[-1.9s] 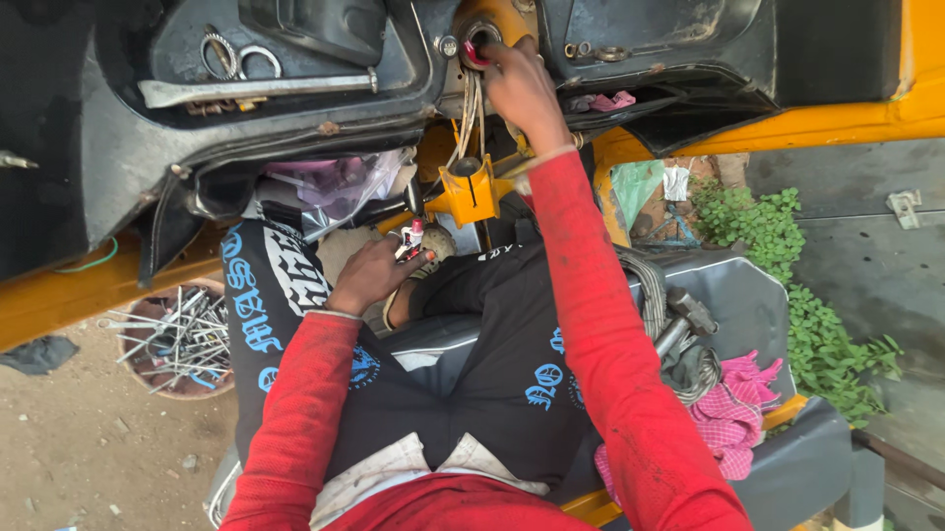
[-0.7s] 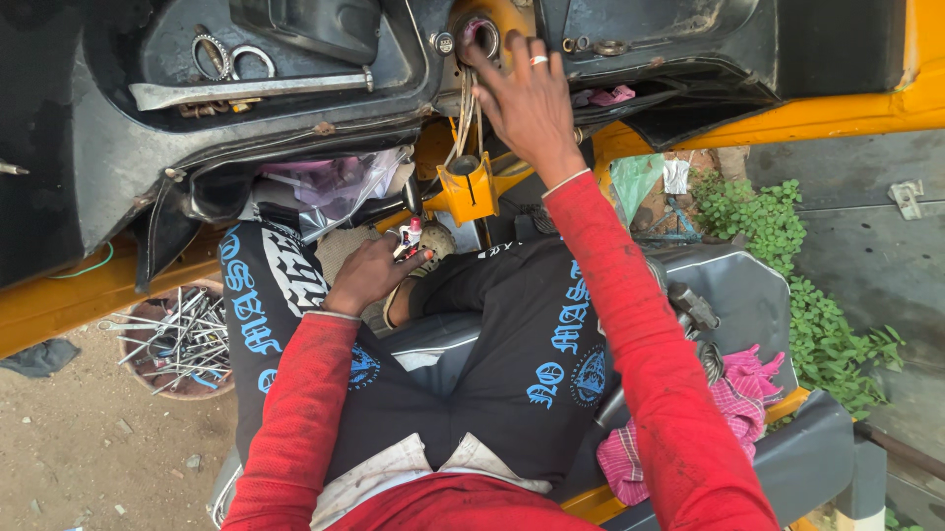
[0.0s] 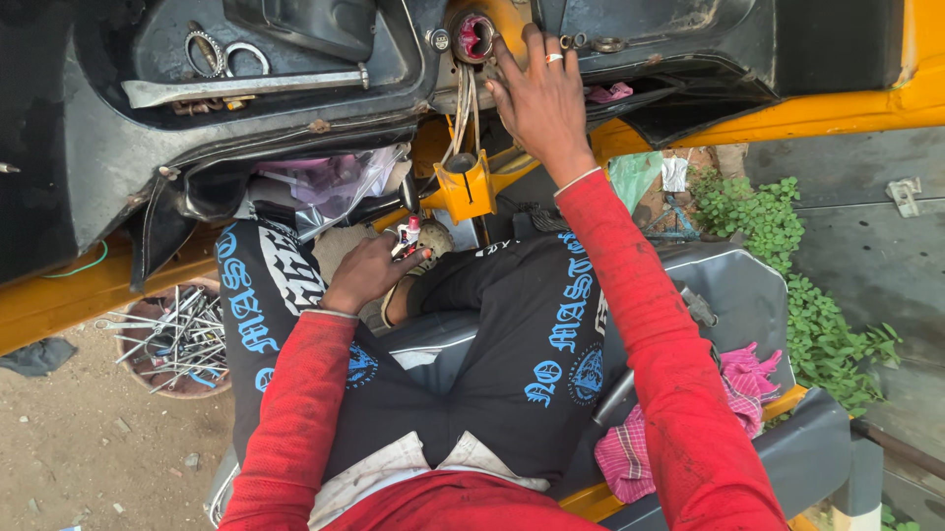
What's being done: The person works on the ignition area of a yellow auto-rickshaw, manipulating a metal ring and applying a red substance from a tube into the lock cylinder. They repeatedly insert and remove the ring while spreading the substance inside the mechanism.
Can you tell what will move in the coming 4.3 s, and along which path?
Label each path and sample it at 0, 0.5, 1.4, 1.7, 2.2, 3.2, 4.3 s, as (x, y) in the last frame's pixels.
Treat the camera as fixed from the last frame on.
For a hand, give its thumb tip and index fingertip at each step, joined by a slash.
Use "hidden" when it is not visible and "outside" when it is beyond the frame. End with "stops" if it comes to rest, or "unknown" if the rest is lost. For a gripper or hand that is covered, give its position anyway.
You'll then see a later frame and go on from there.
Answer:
right hand: (490, 85)/(501, 39) (492, 53)/(485, 32) (518, 67)/(493, 39) (503, 65)/(479, 43) (505, 79)/(498, 39) (487, 63)/outside (486, 60)/(481, 18)

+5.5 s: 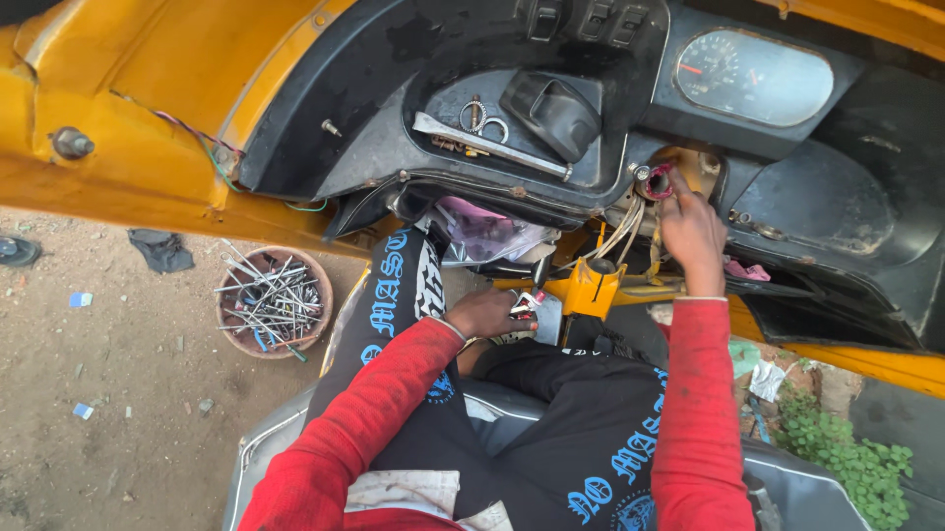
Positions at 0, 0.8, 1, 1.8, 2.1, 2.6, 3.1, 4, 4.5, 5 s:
right hand: (668, 198)/(676, 162) (646, 213)/(660, 181) (657, 208)/(669, 182) (641, 192)/(666, 170) (637, 212)/(647, 190) (643, 222)/(656, 195) (647, 207)/(679, 186) (654, 213)/(674, 180) (641, 202)/(678, 179) (645, 196)/(684, 180)

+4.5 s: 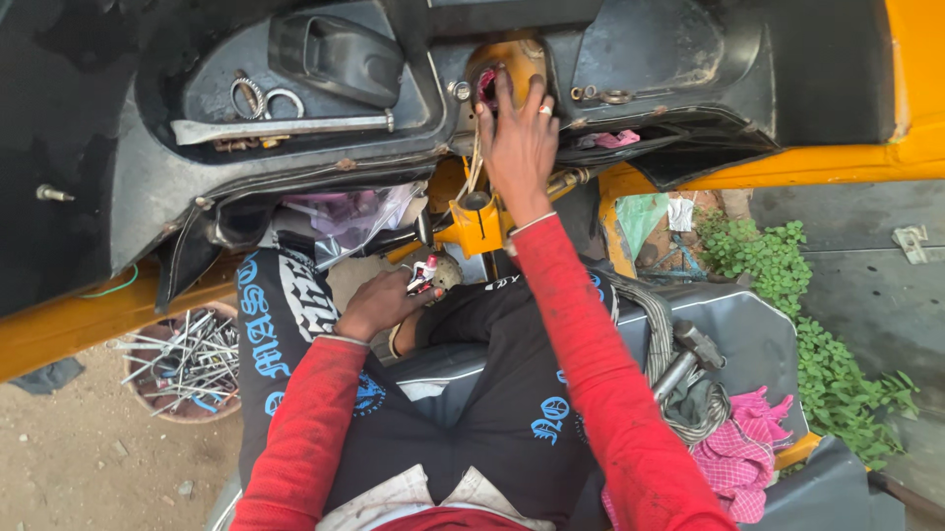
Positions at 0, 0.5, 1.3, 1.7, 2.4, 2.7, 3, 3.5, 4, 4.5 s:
small white tube of red grease: (422, 274) (424, 275) (424, 274) (424, 273) (424, 275) (427, 272) (423, 262) (422, 239) (410, 250) (423, 252)
metal ball bearing ring: (248, 99) (248, 99) (248, 99) (248, 99) (248, 99) (248, 99) (248, 99) (248, 99) (253, 91) (359, 98)
left hand: (438, 294)/(409, 282) (441, 293)/(411, 285) (440, 292)/(410, 285) (441, 293)/(411, 283) (440, 294)/(410, 285) (442, 290)/(413, 284) (429, 285)/(406, 258) (422, 261)/(413, 239) (429, 260)/(411, 239) (427, 268)/(414, 248)
right hand: (482, 108)/(507, 69) (481, 101)/(514, 67) (467, 133)/(481, 90) (474, 135)/(492, 96) (502, 113)/(520, 88) (498, 105)/(513, 71) (505, 151)/(528, 117) (498, 214)/(523, 177) (271, 97)/(260, 68) (375, 106)/(360, 72)

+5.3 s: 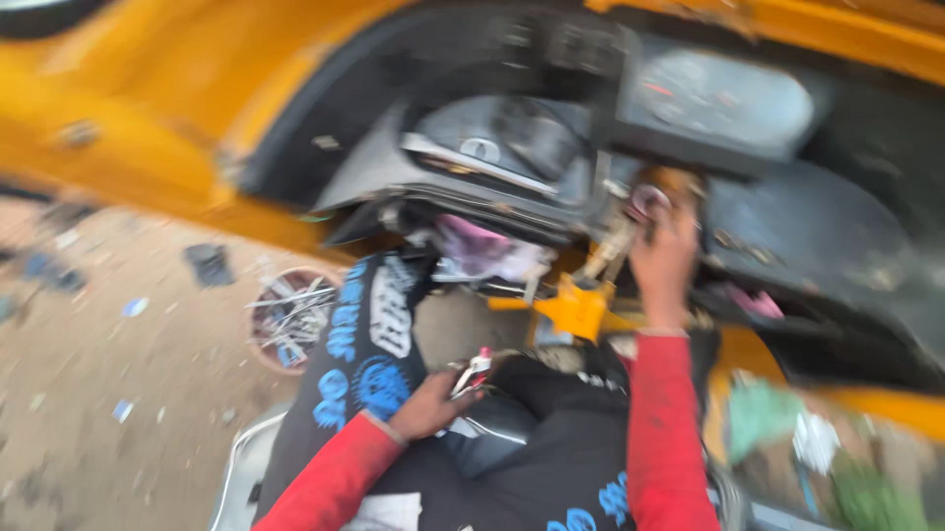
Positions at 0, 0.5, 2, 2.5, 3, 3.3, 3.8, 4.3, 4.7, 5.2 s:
small white tube of red grease: (472, 375) (481, 332) (491, 339) (496, 343) (497, 343) (494, 341) (498, 342) (498, 343) (497, 343) (496, 358)
left hand: (479, 392)/(471, 366) (486, 353)/(479, 346) (497, 361)/(486, 353) (500, 364)/(489, 347) (501, 365)/(490, 349) (500, 362)/(489, 343) (501, 364)/(490, 345) (504, 364)/(492, 346) (501, 364)/(490, 343) (505, 379)/(495, 364)
right hand: (642, 226)/(655, 201) (634, 213)/(647, 197) (644, 207)/(647, 187) (633, 222)/(640, 200) (621, 226)/(645, 204) (627, 209)/(660, 189) (634, 231)/(654, 212) (652, 200)/(662, 195) (657, 182)/(658, 183) (658, 220)/(666, 203)

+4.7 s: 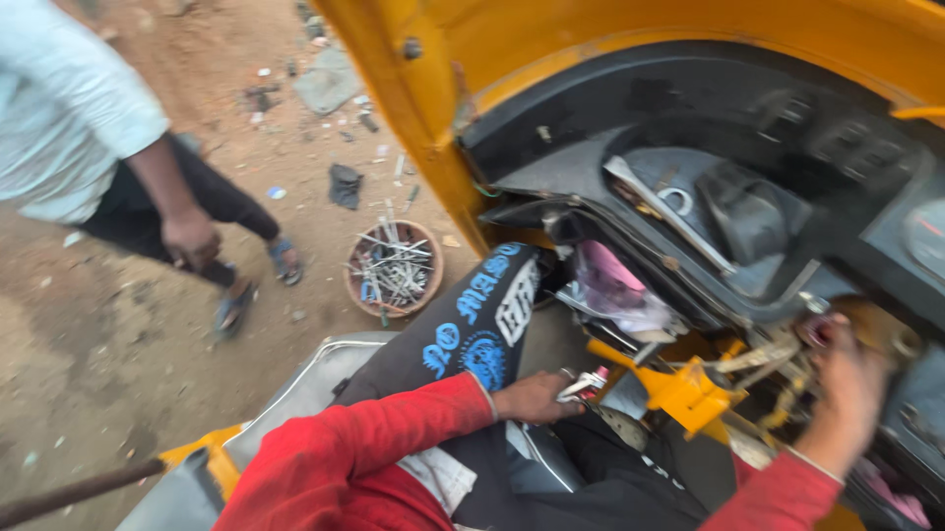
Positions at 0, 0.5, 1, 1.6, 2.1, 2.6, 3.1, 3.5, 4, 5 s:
small white tube of red grease: (583, 386) (575, 399) (570, 410) (570, 415) stops
left hand: (580, 408)/(575, 382) (575, 423)/(569, 404) (570, 430)/(569, 402) (568, 433)/(571, 402) stops
right hand: (838, 319)/(834, 320) (824, 358)/(840, 345) (807, 375)/(793, 359) (824, 376)/(815, 361) (811, 376)/(831, 356) (839, 384)/(838, 358) (841, 378)/(853, 350) (817, 386)/(832, 360) (816, 384)/(840, 348) (800, 383)/(830, 369)

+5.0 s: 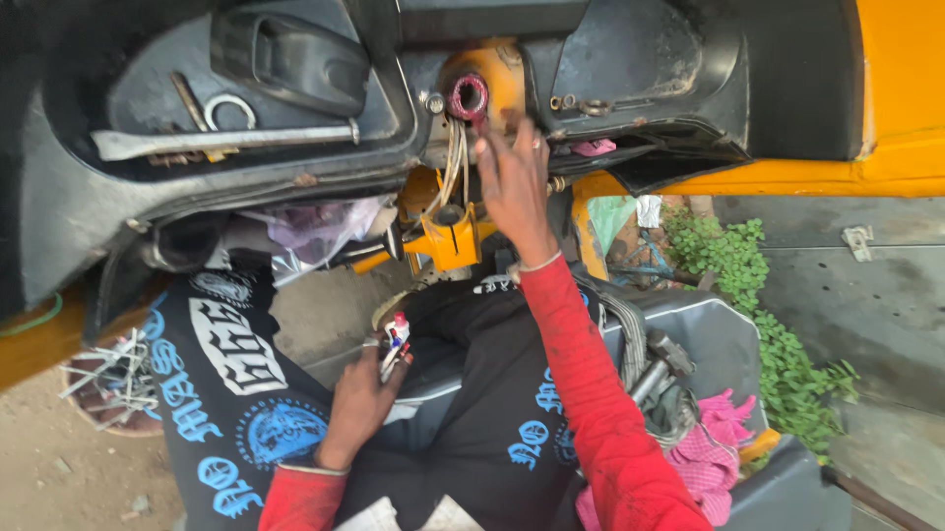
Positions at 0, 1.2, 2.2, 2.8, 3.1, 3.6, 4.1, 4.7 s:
right hand: (480, 144)/(485, 110) (440, 130)/(467, 95) (486, 125)/(498, 85) (461, 140)/(476, 102) (448, 114)/(494, 71) (456, 120)/(488, 72) (455, 132)/(468, 91) (467, 136)/(486, 97)

